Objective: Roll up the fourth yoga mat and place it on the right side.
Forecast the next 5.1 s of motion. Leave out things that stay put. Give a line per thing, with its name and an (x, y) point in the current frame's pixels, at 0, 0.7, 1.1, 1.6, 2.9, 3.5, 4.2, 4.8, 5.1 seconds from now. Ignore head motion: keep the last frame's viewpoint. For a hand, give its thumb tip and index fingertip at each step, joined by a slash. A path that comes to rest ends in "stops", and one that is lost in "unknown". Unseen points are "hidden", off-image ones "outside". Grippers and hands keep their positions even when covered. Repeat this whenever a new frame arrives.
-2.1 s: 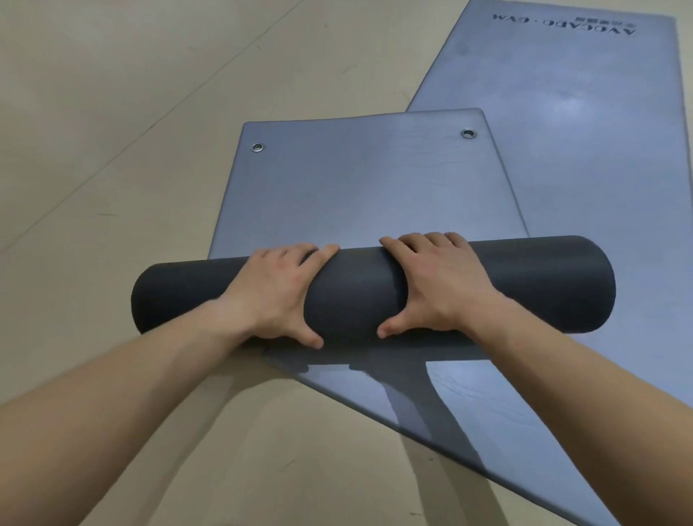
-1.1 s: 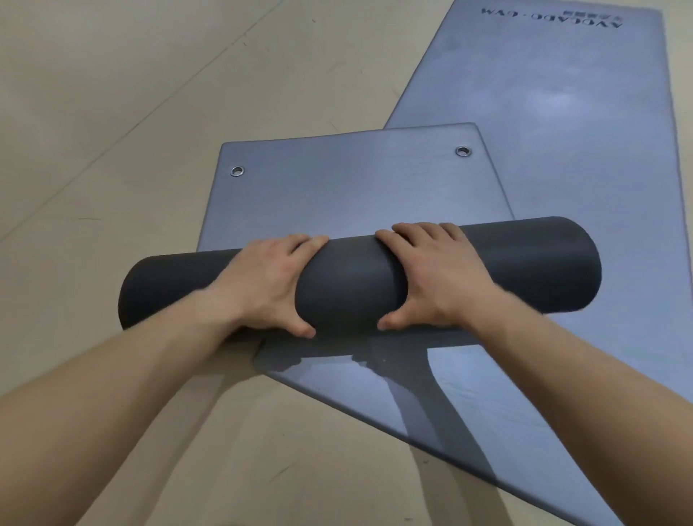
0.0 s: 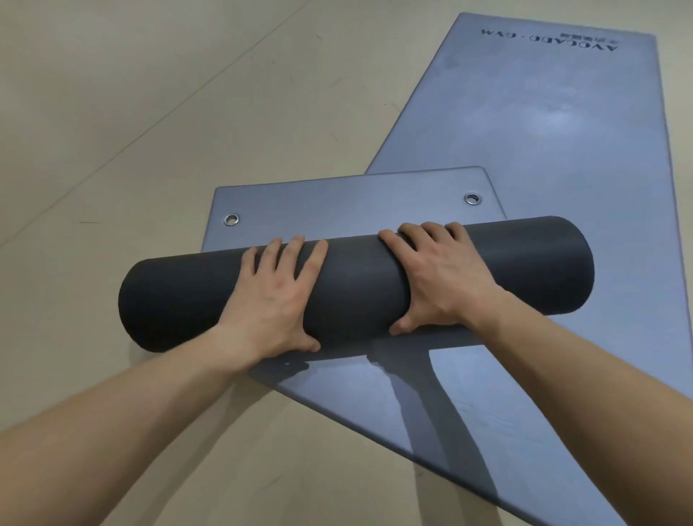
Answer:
black and blue-grey yoga mat: (355, 277) (361, 291) (361, 273) (365, 304) (429, 300) (622, 298) outside outside outside
left hand: (326, 345)/(321, 240) (325, 365)/(326, 262) (321, 328)/(311, 232) (320, 339)/(328, 265) (438, 318)/(395, 292) (680, 322)/(603, 297) outside outside outside
right hand: (390, 336)/(386, 238) (359, 327)/(375, 247) (378, 327)/(382, 222) (387, 338)/(395, 247) (476, 281)/(528, 269) (657, 293)/(684, 274) outside outside outside

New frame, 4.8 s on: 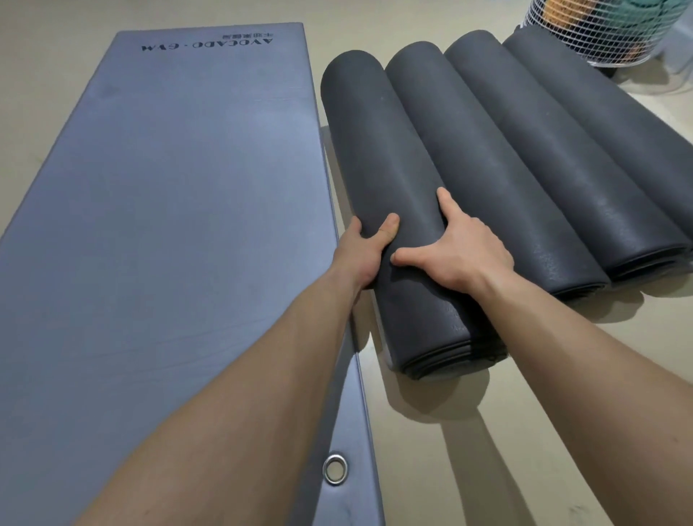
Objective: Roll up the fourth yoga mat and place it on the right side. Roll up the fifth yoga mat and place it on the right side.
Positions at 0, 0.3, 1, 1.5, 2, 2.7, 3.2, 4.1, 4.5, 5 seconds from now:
black and blue-grey yoga mat: (403, 206) (411, 192) (429, 176) stops
black and blue-grey yoga mat with gym logo: (179, 222) (179, 222) (179, 222) (150, 279) (122, 261) (140, 199) (156, 199) (149, 216) (159, 223) (174, 226)
left hand: (398, 212)/(381, 215) (421, 186)/(385, 193) (189, 427)/(195, 378) outside outside (43, 491)/outside (31, 467)/outside (25, 516)/(23, 476) (58, 479)/(47, 385) (86, 418)/(104, 321)
right hand: (387, 252)/(442, 185) (407, 225)/(457, 171) (257, 324)/(273, 301) outside/(189, 515) outside (177, 450)/(155, 364) (159, 450)/(157, 352) (151, 500)/(191, 412) (168, 464)/(193, 407) (216, 410)/(189, 327)

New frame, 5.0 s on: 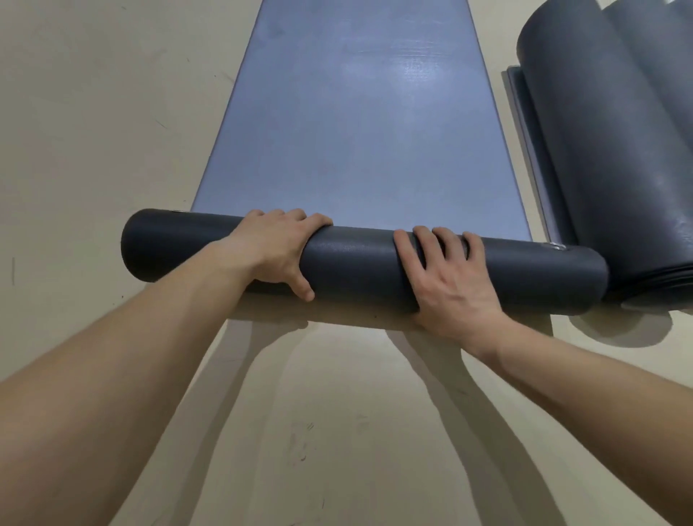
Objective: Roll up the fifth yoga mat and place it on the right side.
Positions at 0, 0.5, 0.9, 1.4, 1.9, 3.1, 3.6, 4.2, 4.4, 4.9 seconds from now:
black and blue-grey yoga mat with gym logo: (363, 152) (361, 158) (358, 165) (366, 154) (355, 120) (355, 121) (353, 139) (348, 128) (345, 153) (340, 151)
left hand: (317, 293)/(326, 220) (320, 284)/(322, 218) (319, 290)/(325, 212) (327, 304)/(324, 215) (324, 214)/(334, 192) (316, 185)/(333, 144) (331, 221)/(327, 147) (316, 194)/(315, 117) (304, 207)/(315, 155) (311, 214)/(302, 138)
right hand: (408, 314)/(405, 237) (399, 283)/(384, 224) (398, 302)/(390, 225) (403, 291)/(384, 221) (379, 224)/(382, 183) (390, 186)/(381, 146) (372, 207)/(378, 143) (376, 178)/(373, 114) (374, 196)/(373, 157) (347, 183)/(366, 142)

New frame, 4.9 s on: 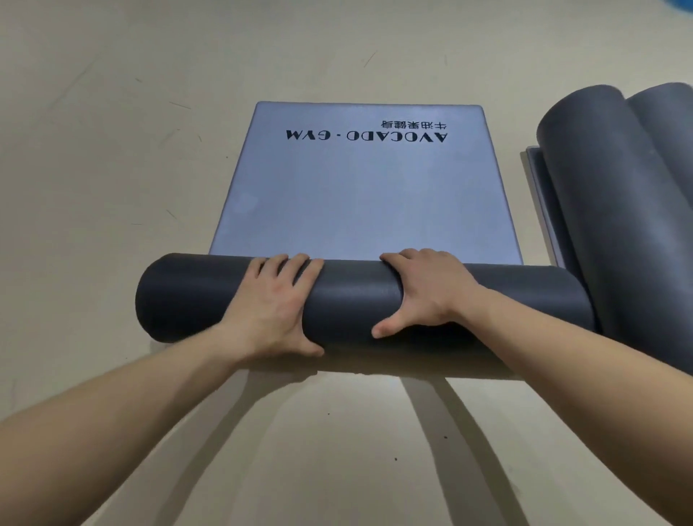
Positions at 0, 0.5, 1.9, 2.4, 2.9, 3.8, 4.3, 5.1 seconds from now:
black and blue-grey yoga mat with gym logo: (357, 277) (361, 265) (363, 257) (359, 278) (365, 259) (351, 247) (358, 250) (392, 325)
left hand: (327, 354)/(318, 262) (320, 322)/(323, 254) (325, 319)/(329, 227) (315, 317)/(330, 252) (339, 305)/(331, 212) (314, 285)/(323, 198) (330, 268)/(312, 244) (390, 305)/(355, 336)
right hand: (367, 331)/(384, 263) (395, 321)/(385, 251) (388, 309)/(390, 216) (379, 322)/(382, 234) (394, 323)/(394, 222) (372, 302)/(370, 205) (393, 274)/(392, 184) (370, 278)/(369, 247)

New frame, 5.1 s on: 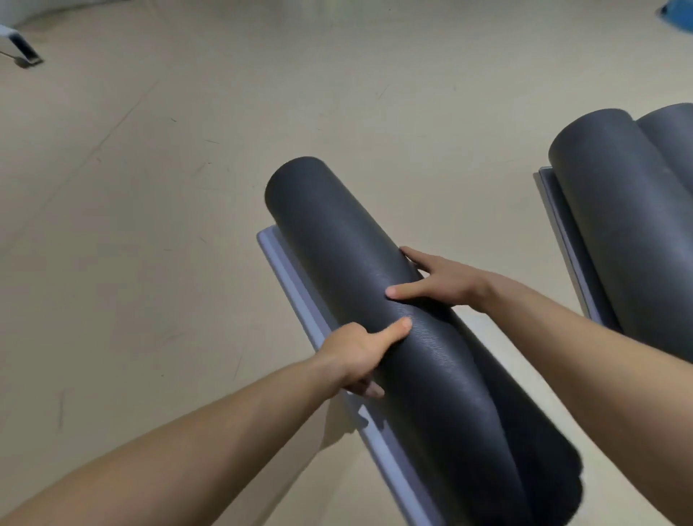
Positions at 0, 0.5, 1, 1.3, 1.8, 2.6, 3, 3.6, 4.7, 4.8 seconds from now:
black and blue-grey yoga mat with gym logo: (412, 342) (317, 336) (325, 344) (334, 339) (373, 345) (371, 341) (367, 345) (383, 374) (352, 497) (350, 492)
left hand: (410, 322)/(376, 353) (197, 265)/(135, 251) (173, 284)/(112, 294) (202, 288)/(135, 314) (234, 288)/(169, 311) (224, 296)/(182, 283) (273, 337)/(252, 308) (343, 343)/(323, 309) (267, 424)/(275, 457) (270, 426)/(275, 457)
right hand: (390, 297)/(387, 267) (320, 323)/(304, 273) (260, 345)/(301, 288) (379, 293)/(404, 286) (542, 303)/(625, 319) (544, 306)/(579, 298) (385, 300)/(406, 293) (339, 336)/(372, 327) (317, 451)/(319, 432) (316, 450)/(323, 428)

